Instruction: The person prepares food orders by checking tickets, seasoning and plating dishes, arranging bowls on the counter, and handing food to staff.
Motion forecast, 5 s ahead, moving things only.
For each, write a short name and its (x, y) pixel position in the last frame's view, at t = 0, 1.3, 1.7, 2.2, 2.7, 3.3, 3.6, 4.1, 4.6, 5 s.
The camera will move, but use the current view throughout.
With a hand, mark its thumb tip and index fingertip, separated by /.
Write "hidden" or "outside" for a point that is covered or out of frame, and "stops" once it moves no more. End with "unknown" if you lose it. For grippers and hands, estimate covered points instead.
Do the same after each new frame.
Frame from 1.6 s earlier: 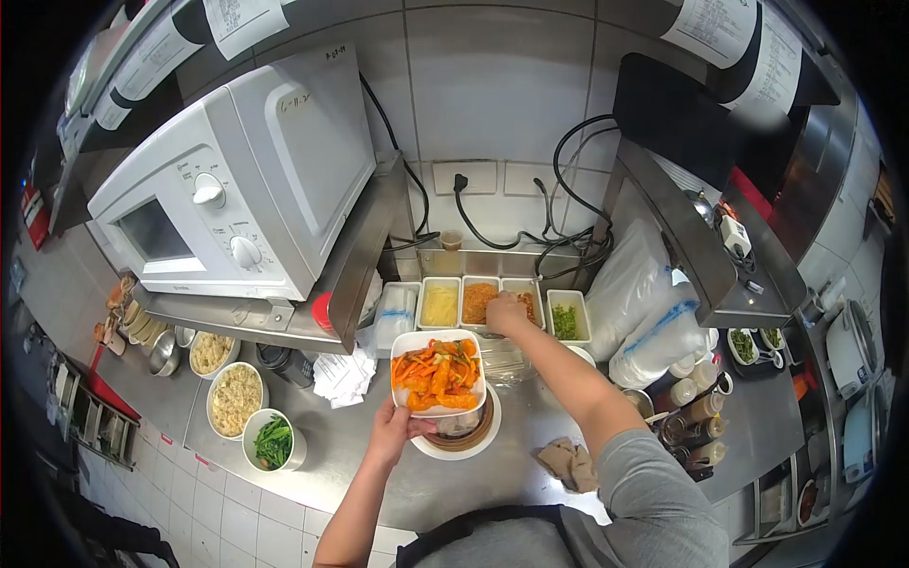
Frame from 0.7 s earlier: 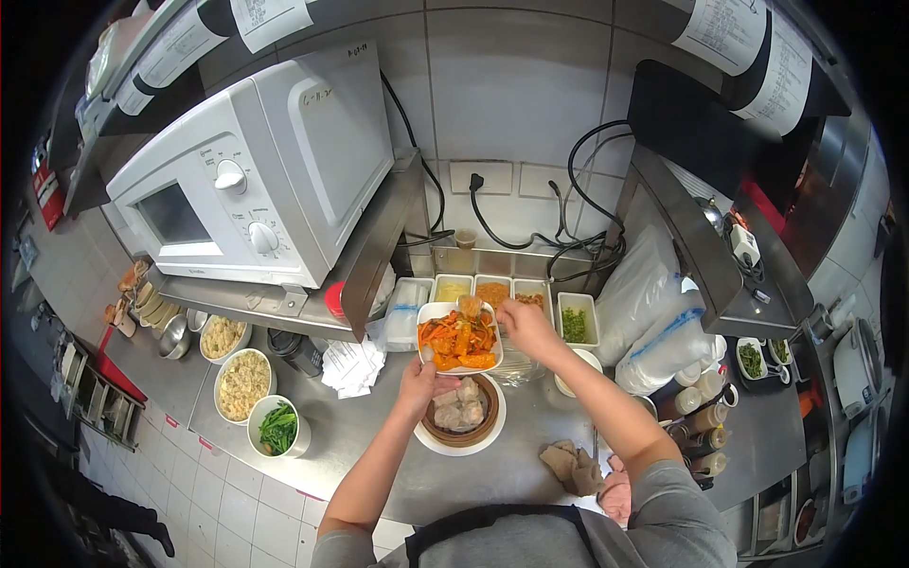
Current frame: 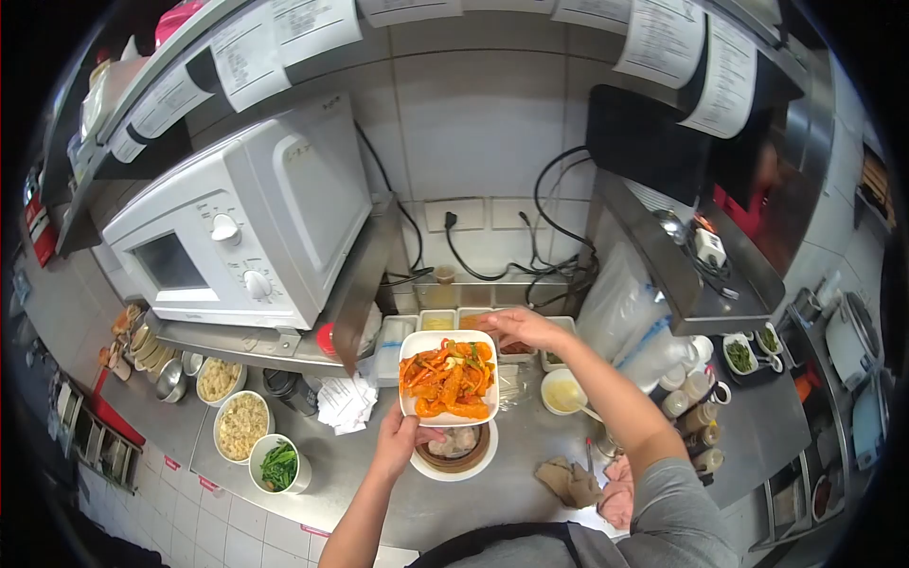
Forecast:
white square dish of orange food: (447, 378) (581, 506) (558, 501) (714, 400) (693, 324) (713, 282) stops
pink cloth: (616, 493) (616, 493) (616, 493) (616, 493) (616, 493) (616, 493) (623, 493) (635, 492) (622, 487) (622, 487)
left hand: (416, 409)/(423, 395) outside/(562, 551) outside/(585, 556) (766, 425)/(766, 427) (749, 344)/(743, 345) (784, 333)/(781, 335) (836, 438)/(836, 435) (538, 482)/(539, 488) (422, 464)/(420, 460) (409, 451)/(403, 441)
right hand: (491, 325)/(485, 323) (745, 438)/(697, 426) (765, 488)/(760, 504) (784, 469)/(778, 473) (762, 464)/(763, 473) (761, 463)/(759, 470) (769, 454)/(769, 454) (705, 514)/(676, 507) (555, 490)/(555, 468) (553, 486)/(556, 462)

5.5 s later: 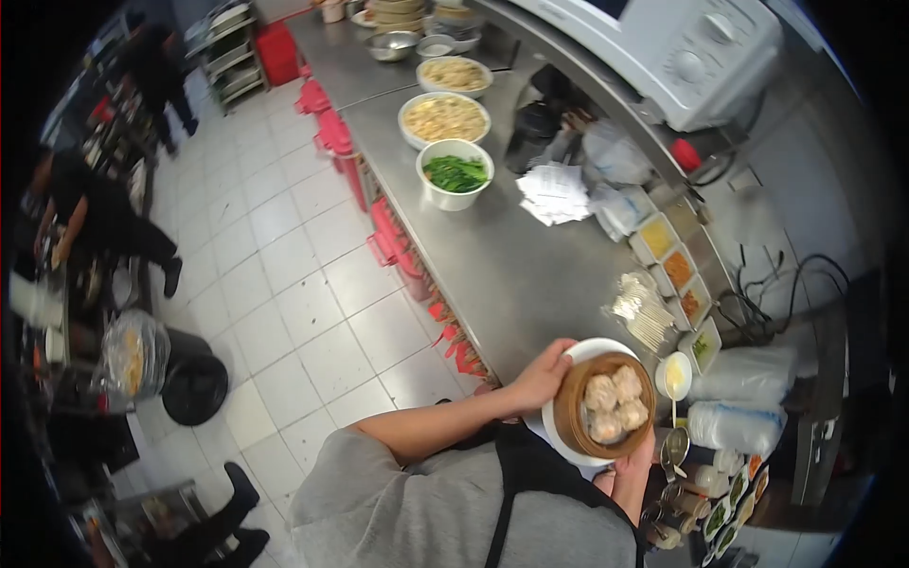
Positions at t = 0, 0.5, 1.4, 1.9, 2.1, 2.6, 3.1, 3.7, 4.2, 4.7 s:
bamboo dumpling steamer on white plate: (602, 405) (620, 412) (509, 285) (489, 296) (508, 318) (577, 394) (591, 361) (600, 362) stops
wooden clothespin: hidden hidden (338, 158) (471, 201) (501, 253) (579, 319) (577, 297) (587, 299) stops
clear sauce squeeze bottle: hidden hidden hidden hidden hidden (715, 486) (717, 490) (650, 410) (641, 389) (654, 411)
left hand: (571, 353)/(579, 345) (402, 294)/(426, 309) (323, 154)/(330, 157) (464, 174)/(467, 181) (497, 218)/(508, 229) (573, 342)/(584, 363) (580, 320)/(595, 335) stops
right hand: (651, 410)/(632, 392) (642, 434)/(630, 420) (547, 290)/(538, 278) (544, 321)/(532, 302) (563, 354)/(543, 333) (685, 475)/(696, 484) (711, 479)/(719, 487) (632, 423)/(652, 410) (627, 406)/(646, 389) (639, 424)/(657, 411)

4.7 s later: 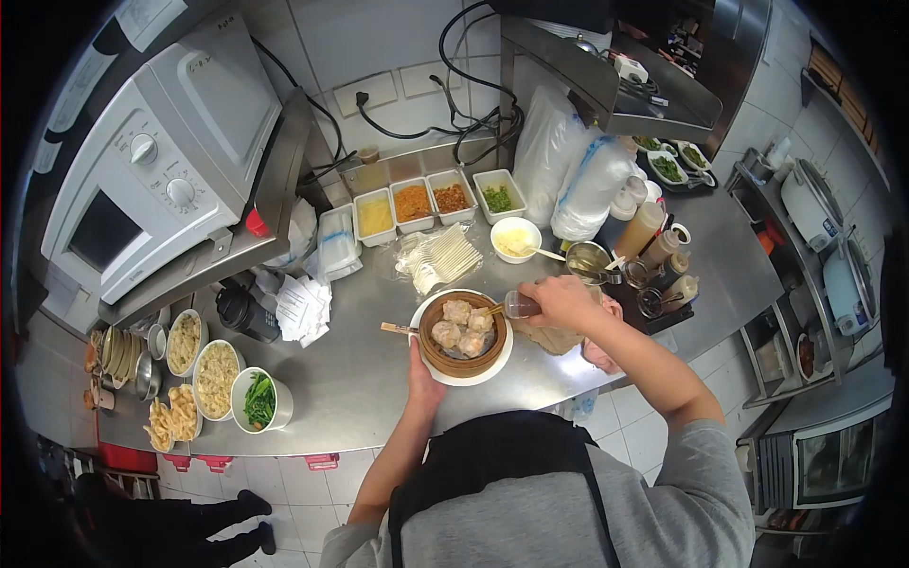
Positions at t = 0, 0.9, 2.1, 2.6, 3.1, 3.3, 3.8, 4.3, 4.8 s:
bamboo dumpling steamer on white plate: (462, 334) (456, 334) (732, 336) (725, 299) (717, 267) (714, 255) stops
wooden clothespin: (398, 328) (393, 329) (723, 274) (716, 250) (709, 230) (707, 222) stops
clear sauce squeeze bottle: (523, 304) (650, 239) (653, 231) stops
pink cloth: (602, 345) (602, 345) (602, 331) stops
left hand: (413, 336)/(437, 321) (410, 339)/(437, 322) (596, 305)/(614, 324) unknown
right hand: (532, 320)/(528, 293) (633, 247)/(647, 222) (776, 360)/(759, 347) unknown

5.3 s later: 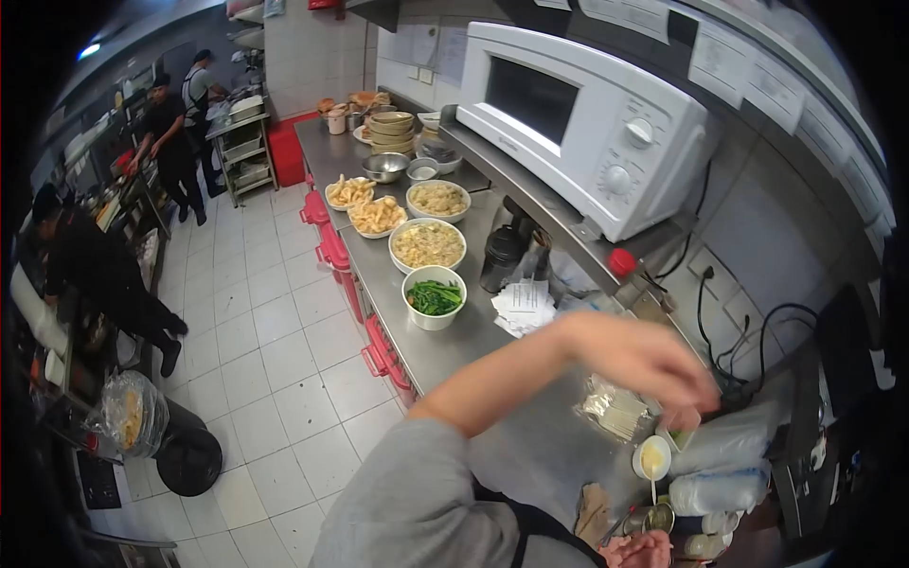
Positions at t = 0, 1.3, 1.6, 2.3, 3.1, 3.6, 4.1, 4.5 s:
white square dish of fried strips: (376, 216) (376, 216) (397, 259) (468, 399) (548, 445) stops
wooden clothespin: hidden hidden hidden hidden hidden hidden (396, 379) (464, 349)

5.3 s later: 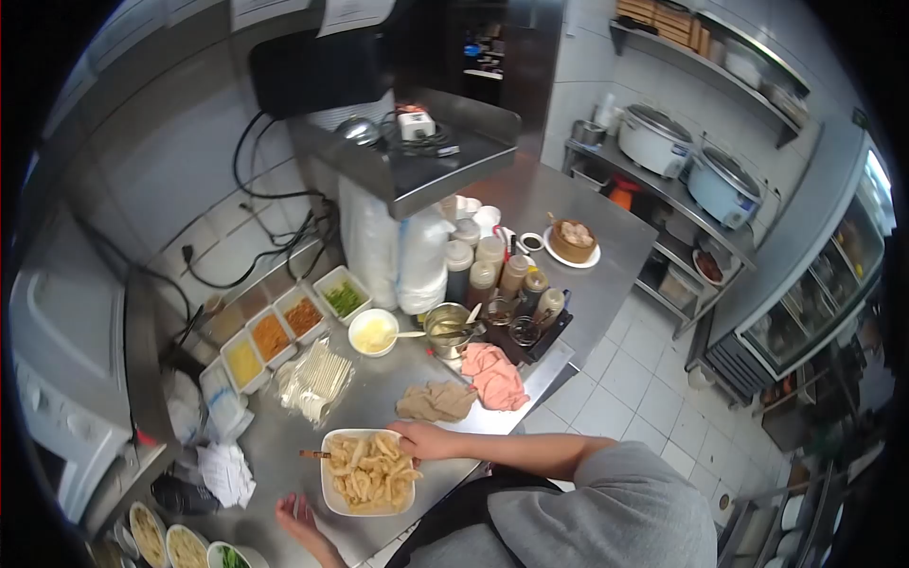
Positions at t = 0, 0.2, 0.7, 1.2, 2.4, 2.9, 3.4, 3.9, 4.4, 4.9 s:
white square dish of fried strips: (368, 471) (470, 378) (630, 246) (605, 227) stops
wooden clothespin: (314, 454) (411, 335) (631, 221) (622, 214) hidden hidden hidden hidden hidden hidden
long order ticket: outside outside outside outside (181, 108) (287, 468) (210, 477) (221, 474) hidden hidden
short order ticket: outside outside outside outside outside outside outside outside outside (208, 113)
left hand: (279, 511)/(279, 498) (275, 486)/(278, 470) (247, 220)/(244, 197) outside (145, 132)/(174, 118) (261, 481)/(242, 453) (205, 473)/(182, 474) (234, 477)/(204, 494) (187, 132)/(185, 84) outside
right hand: (401, 440)/(387, 434) (517, 365)/(500, 349) (647, 258)/(650, 258) (607, 255)/(611, 260) (580, 229)/(564, 221) (454, 320)/(435, 312) (454, 335)/(433, 326) (418, 411)/(402, 394) (398, 410)/(386, 390) (425, 399)/(406, 388)

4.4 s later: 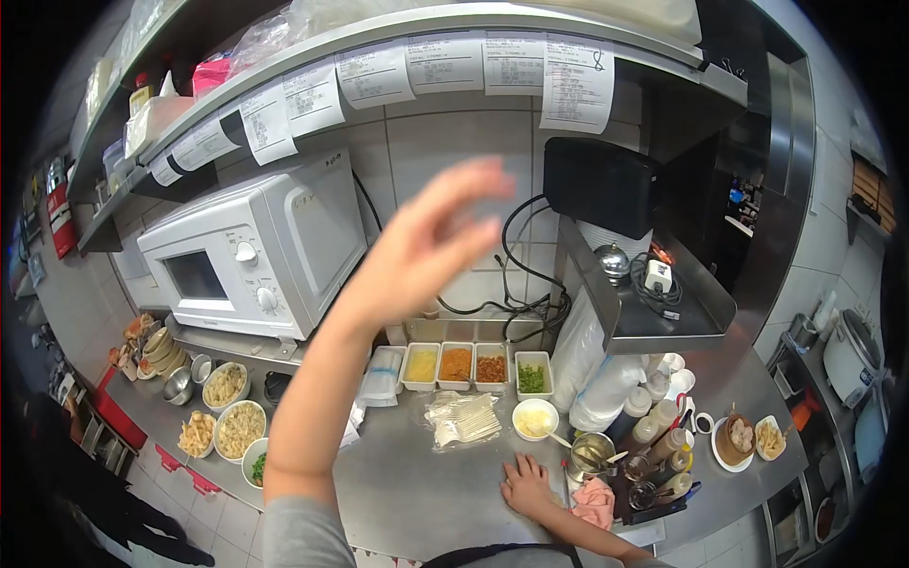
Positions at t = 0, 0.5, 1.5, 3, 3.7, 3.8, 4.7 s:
short order ticket: (513, 64) (508, 196) (486, 411) (424, 474) stops
red pen: hidden hidden hidden (557, 471) (468, 471) (454, 480) (449, 483)
left hand: (502, 234)/(505, 184) (565, 102)/(554, 84) (468, 415)/(472, 385) (420, 495)/(409, 466) stops
right hand: (504, 484)/(508, 465) (529, 492)/(523, 475) (519, 482)/(512, 469) (565, 489)/(568, 483) (469, 469)/(466, 464) (456, 475)/(453, 474) (443, 480)/(442, 483)

